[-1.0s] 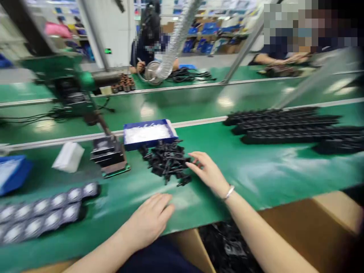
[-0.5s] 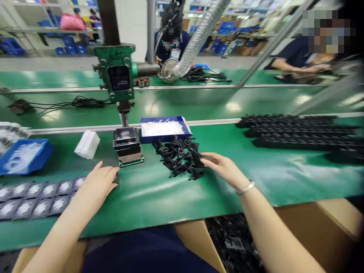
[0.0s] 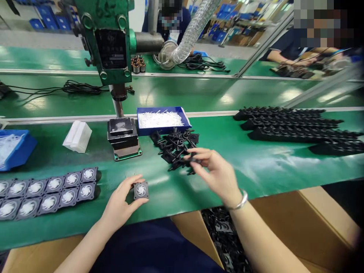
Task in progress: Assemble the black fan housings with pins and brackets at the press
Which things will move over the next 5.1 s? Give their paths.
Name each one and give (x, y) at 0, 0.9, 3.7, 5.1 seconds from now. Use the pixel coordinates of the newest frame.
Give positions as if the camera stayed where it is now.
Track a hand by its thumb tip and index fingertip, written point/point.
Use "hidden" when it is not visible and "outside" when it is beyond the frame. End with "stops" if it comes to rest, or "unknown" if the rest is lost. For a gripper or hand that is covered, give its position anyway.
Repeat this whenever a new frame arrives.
black fan housing with white impeller: (141, 190) (141, 190) (118, 151) (234, 147)
black fan housing with white impeller: (86, 192) (86, 192) (86, 192) (127, 194)
black plastic bracket: (191, 159) (156, 183) (126, 145) (242, 144)
left hand: (145, 197)/(141, 176) (145, 199)/(138, 176) (134, 150)/(125, 138) (133, 200)/(129, 179)
right hand: (191, 163)/(192, 161) (152, 190)/(156, 183) (130, 150)/(142, 96) (195, 175)/(196, 174)

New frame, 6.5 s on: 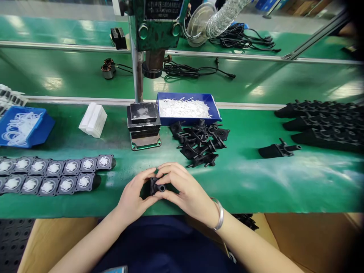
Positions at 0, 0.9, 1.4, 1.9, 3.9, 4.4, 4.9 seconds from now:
black fan housing with white impeller: (148, 188) (132, 148) (138, 101) (139, 97) outside hidden hidden
black plastic bracket: (159, 187) (144, 138) (146, 97) (145, 93) outside hidden hidden
left hand: (160, 192)/(155, 170) (149, 157)/(143, 134) (152, 105)/(142, 90) (152, 102)/(141, 88) unknown
right hand: (156, 195)/(157, 187) (206, 105)/(219, 72) unknown

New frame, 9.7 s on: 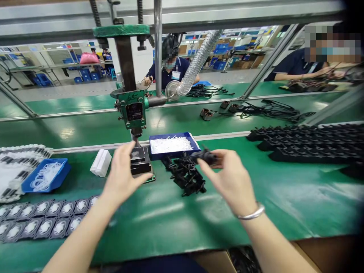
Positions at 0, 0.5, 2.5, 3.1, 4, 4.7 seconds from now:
black fan housing with white impeller: (209, 159) (288, 178) (286, 184) stops
black fan housing with white impeller: (93, 219) (93, 219) (93, 219) (93, 219) (91, 221) (147, 216)
black plastic bracket: (200, 155) (294, 173) (296, 180) stops
left hand: (148, 173)/(135, 145) (139, 169)/(132, 148) (144, 119)/(139, 118) (141, 162)/(141, 148) (89, 231)/(96, 207) (151, 223)/(142, 198)
right hand: (201, 162)/(211, 156) (275, 169)/(292, 165) (159, 199)/(162, 195) (157, 197)/(155, 193) (156, 204)/(156, 197) (158, 199)/(161, 195)

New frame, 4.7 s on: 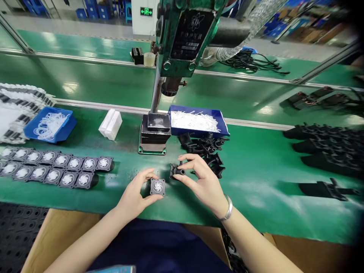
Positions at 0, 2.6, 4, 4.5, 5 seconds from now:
black fan housing with white impeller: (158, 187) (160, 129) hidden hidden hidden
black plastic bracket: (177, 171) (170, 123) hidden hidden hidden
black plastic bracket: hidden hidden (221, 168) (221, 168) (226, 177)
left hand: (160, 194)/(155, 169) (174, 131)/(170, 118) unknown
right hand: (175, 175)/(179, 172) (185, 145)/(230, 82) outside (261, 170)/(262, 163) (236, 183)/(228, 174)

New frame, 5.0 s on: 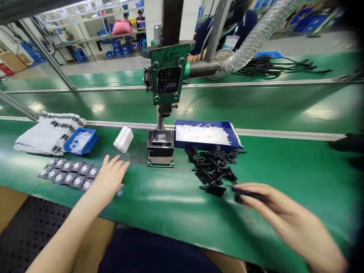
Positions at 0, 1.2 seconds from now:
black plastic bracket: (243, 196) (169, 200)
left hand: (119, 178)/(130, 165) (166, 203)/(164, 181)
right hand: (244, 202)/(237, 191) (161, 197)/(162, 191)

